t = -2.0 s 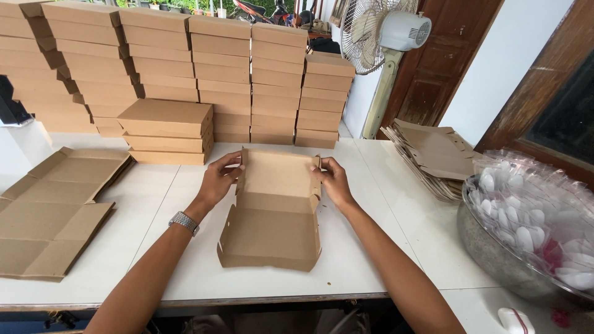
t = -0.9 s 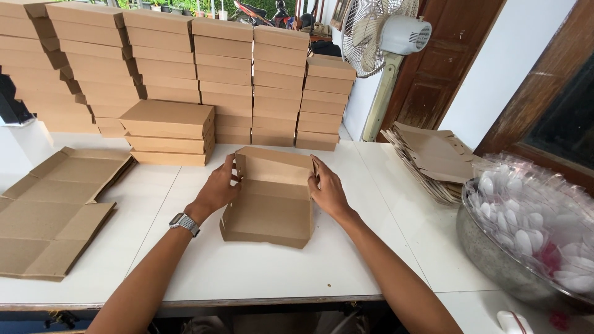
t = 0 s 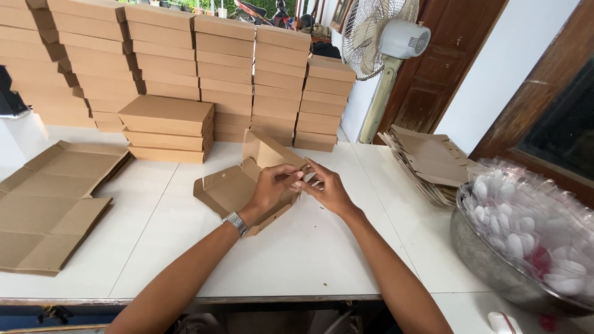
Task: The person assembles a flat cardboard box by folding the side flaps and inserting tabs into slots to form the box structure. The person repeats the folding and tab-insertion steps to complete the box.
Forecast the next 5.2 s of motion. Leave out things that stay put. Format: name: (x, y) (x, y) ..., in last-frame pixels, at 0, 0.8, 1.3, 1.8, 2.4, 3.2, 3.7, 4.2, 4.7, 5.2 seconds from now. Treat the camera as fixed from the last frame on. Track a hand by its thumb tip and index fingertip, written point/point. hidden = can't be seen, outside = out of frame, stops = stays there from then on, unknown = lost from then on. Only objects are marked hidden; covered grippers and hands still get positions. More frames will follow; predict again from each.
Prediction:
brown cardboard folding box: (252, 184) (252, 181) (250, 182) (251, 182) (250, 183) (250, 184) (252, 180) (261, 180) (283, 167) (272, 178)
left hand: (302, 176)/(303, 172) (294, 172)/(294, 171) (293, 174)/(293, 172) (287, 162)/(293, 166) (292, 168)/(296, 172) (296, 170)/(296, 169) (296, 173)/(298, 169) (298, 173)/(288, 174) (240, 129)/(249, 145) (285, 160)/(283, 154)
right hand: (301, 183)/(306, 158) (305, 170)/(304, 174) (304, 172)/(304, 176) (305, 172)/(304, 171) (303, 173)/(302, 174) (299, 172)/(298, 174) (298, 172)/(303, 170) (334, 151)/(321, 155) (333, 150)/(319, 149) (294, 176)/(295, 169)

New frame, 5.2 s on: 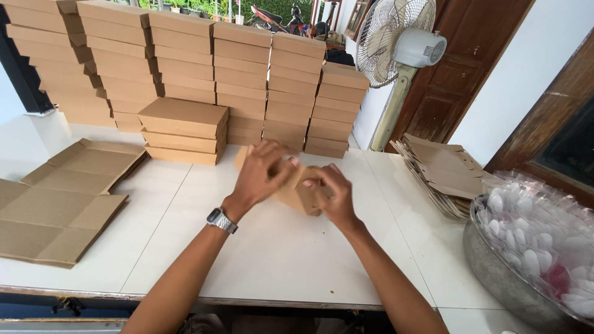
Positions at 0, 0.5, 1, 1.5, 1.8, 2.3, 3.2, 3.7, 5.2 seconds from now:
brown cardboard folding box: (283, 182) (276, 184) (275, 192) (271, 187) (268, 182) (264, 178) (262, 178) (261, 177) (271, 186)
left hand: (297, 164)/(294, 158) (284, 206)/(296, 197) (311, 238)/(294, 241) (304, 211)/(288, 221) (298, 192)/(295, 204) (297, 188)/(295, 197) (300, 197)/(301, 189) (299, 198)/(300, 189) (268, 174)/(263, 166)
right hand: (305, 180)/(306, 173) (298, 212)/(297, 210) (313, 204)/(327, 212) (303, 218)/(310, 226) (307, 200)/(310, 210) (306, 190)/(305, 197) (307, 190)/(306, 196) (305, 193)/(303, 197) (309, 190)/(317, 191)

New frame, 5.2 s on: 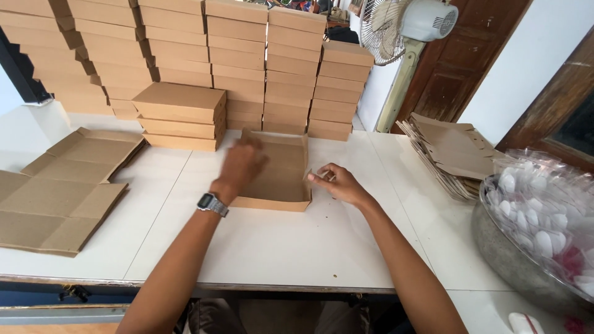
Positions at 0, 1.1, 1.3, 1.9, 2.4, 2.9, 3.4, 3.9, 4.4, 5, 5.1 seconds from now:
brown cardboard folding box: (271, 172) (286, 175) (287, 172) (288, 182) (287, 188) (303, 198) (314, 181) (300, 188) stops
left hand: (268, 159)/(263, 150) (253, 183)/(258, 160) (252, 182)/(255, 163) (266, 176)/(254, 170) (247, 200)/(227, 171) (263, 159)/(265, 150) (247, 162)/(244, 165) (270, 183)/(262, 167) (278, 178)/(270, 166) (268, 174)/(269, 160) (267, 174)/(270, 161)
right hand: (310, 175)/(319, 175) (320, 193)/(318, 163) (320, 179)/(316, 170) (320, 182)/(316, 184) (335, 169)/(332, 169) (342, 166)/(334, 159) (344, 161)/(340, 160) (330, 186)/(336, 178) (327, 179)/(334, 162) (330, 179)/(333, 172) (328, 181)/(331, 172)

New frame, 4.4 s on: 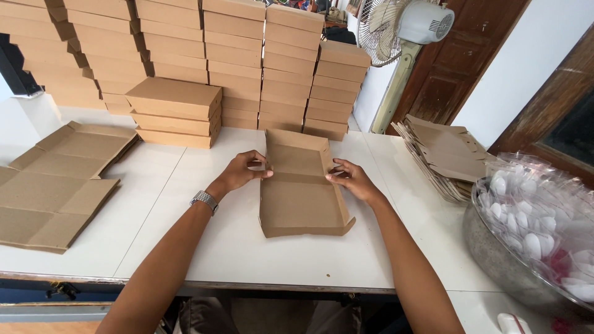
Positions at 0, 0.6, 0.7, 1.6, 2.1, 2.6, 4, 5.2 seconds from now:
brown cardboard folding box: (301, 184) (300, 184) (300, 184) (266, 175) (258, 182) stops
left hand: (278, 176)/(270, 164) (268, 172)/(269, 159) (267, 172)/(269, 160) (308, 192)/(307, 182) (307, 196)/(302, 186) (296, 174)/(297, 177) (299, 186)/(299, 183) (297, 189)/(296, 186)
right hand: (326, 178)/(333, 161) (329, 179)/(331, 172) (327, 180)/(330, 172) (307, 186)/(314, 179) (300, 189)/(302, 165) (309, 179)/(309, 175) (310, 181)/(310, 171) (309, 187)/(307, 189)

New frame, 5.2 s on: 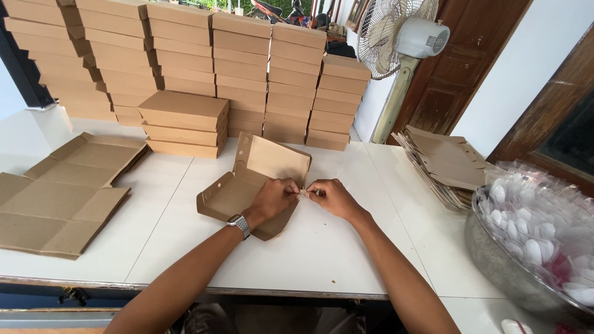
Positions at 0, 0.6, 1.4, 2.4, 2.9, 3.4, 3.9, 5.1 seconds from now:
brown cardboard folding box: (257, 186) (256, 186) (256, 186) (257, 187) (256, 186) (254, 185) (252, 182) (294, 175)
left hand: (297, 197)/(296, 194) (297, 197)/(296, 192) (298, 197)/(296, 191) (301, 193)/(296, 189) (301, 191)/(297, 187) (300, 187)/(297, 184) (298, 192)/(295, 183) (302, 204)/(305, 205)
right hand: (309, 195)/(307, 197) (306, 195)/(305, 197) (305, 196)/(301, 195) (303, 194)/(301, 196) (304, 191)/(301, 192) (303, 189)/(297, 189) (308, 196)/(295, 190) (339, 161)/(364, 146)

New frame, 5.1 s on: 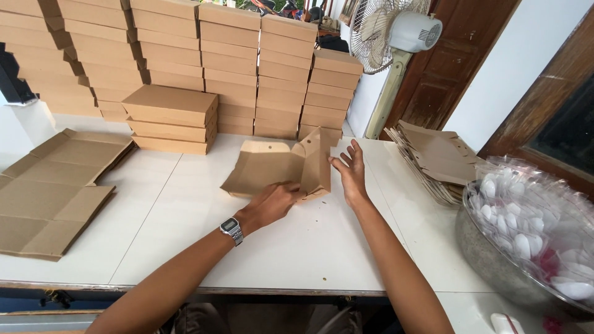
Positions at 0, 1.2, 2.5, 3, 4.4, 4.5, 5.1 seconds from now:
brown cardboard folding box: (283, 172) (266, 169) (253, 178) stops
left hand: (291, 201)/(295, 202) (283, 191)/(287, 169) (293, 197)/(292, 192) (289, 193)/(295, 189) (292, 193)/(288, 191) (290, 193)/(288, 191) (286, 192)/(290, 191)
right hand: (329, 157)/(354, 141) (310, 162)/(304, 163) (292, 190)/(289, 190) (293, 193)/(296, 188) (295, 192)/(295, 199) (295, 192)/(295, 198) (297, 192)/(301, 195)

